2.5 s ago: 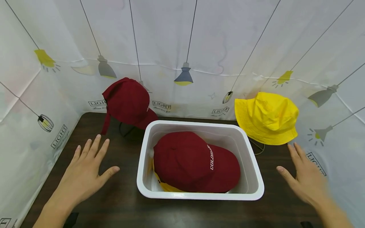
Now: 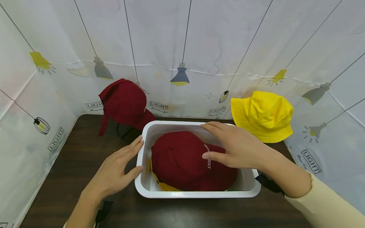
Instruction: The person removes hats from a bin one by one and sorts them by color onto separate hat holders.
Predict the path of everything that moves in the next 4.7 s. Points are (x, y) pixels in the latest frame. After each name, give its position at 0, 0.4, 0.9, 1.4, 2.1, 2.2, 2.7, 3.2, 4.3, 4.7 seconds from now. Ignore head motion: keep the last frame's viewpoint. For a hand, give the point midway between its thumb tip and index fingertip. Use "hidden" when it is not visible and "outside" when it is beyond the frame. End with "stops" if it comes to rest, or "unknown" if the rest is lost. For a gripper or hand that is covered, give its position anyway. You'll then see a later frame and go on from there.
dark red baseball cap: (190, 162) (190, 162) (190, 162) (190, 162) (189, 165) (189, 165) (189, 164) (190, 159) (192, 131) (187, 116)
right hand: (206, 140) (196, 144) (186, 148) (183, 156) (184, 153) (184, 152) (187, 146) (196, 140) (204, 111) (199, 93)

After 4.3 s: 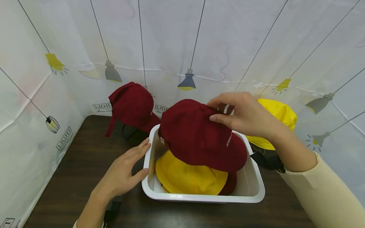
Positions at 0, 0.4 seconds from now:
dark red baseball cap: (201, 134) (196, 120)
right hand: (212, 116) (208, 98)

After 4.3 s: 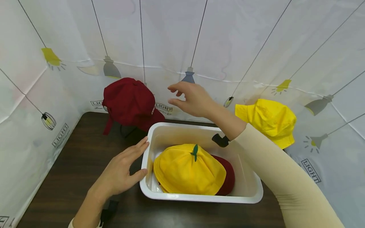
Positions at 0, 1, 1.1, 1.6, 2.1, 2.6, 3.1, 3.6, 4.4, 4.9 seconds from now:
yellow bucket hat with green sprout: (189, 170) (189, 170) (189, 170) (189, 170) (190, 171) (192, 170) (201, 167) (210, 160) (230, 145) (250, 134)
right hand: (174, 97) (190, 140) (190, 144) (195, 157) (198, 155) (202, 152) (211, 144) (222, 137) (252, 119) (278, 104)

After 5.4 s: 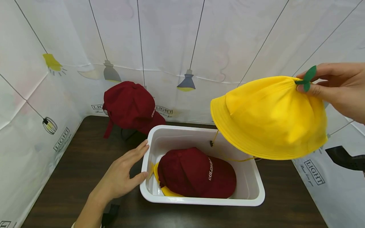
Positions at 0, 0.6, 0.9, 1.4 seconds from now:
yellow bucket hat with green sprout: (270, 118) (292, 100) (298, 95) (307, 88)
right hand: (299, 85) (321, 59) (329, 55) (338, 52)

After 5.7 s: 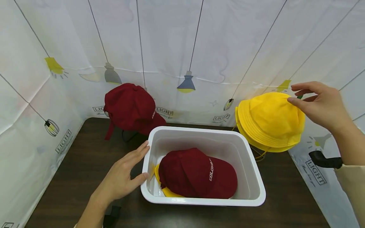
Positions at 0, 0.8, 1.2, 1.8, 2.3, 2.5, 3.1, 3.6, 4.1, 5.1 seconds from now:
right hand: (293, 94) (258, 106) (240, 114) (216, 129) (200, 141) (196, 146) (192, 157) (192, 161) stops

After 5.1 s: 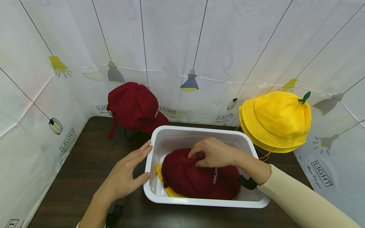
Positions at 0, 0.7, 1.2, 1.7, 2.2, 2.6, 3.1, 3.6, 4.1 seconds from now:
dark red baseball cap: (198, 175) (198, 173) (199, 171) (198, 169) (196, 165) (196, 162) (196, 148) (192, 136) (187, 123)
right hand: (197, 161) (199, 157) (203, 153) (205, 149) (208, 144) (211, 140) (215, 130) (215, 115) (209, 100)

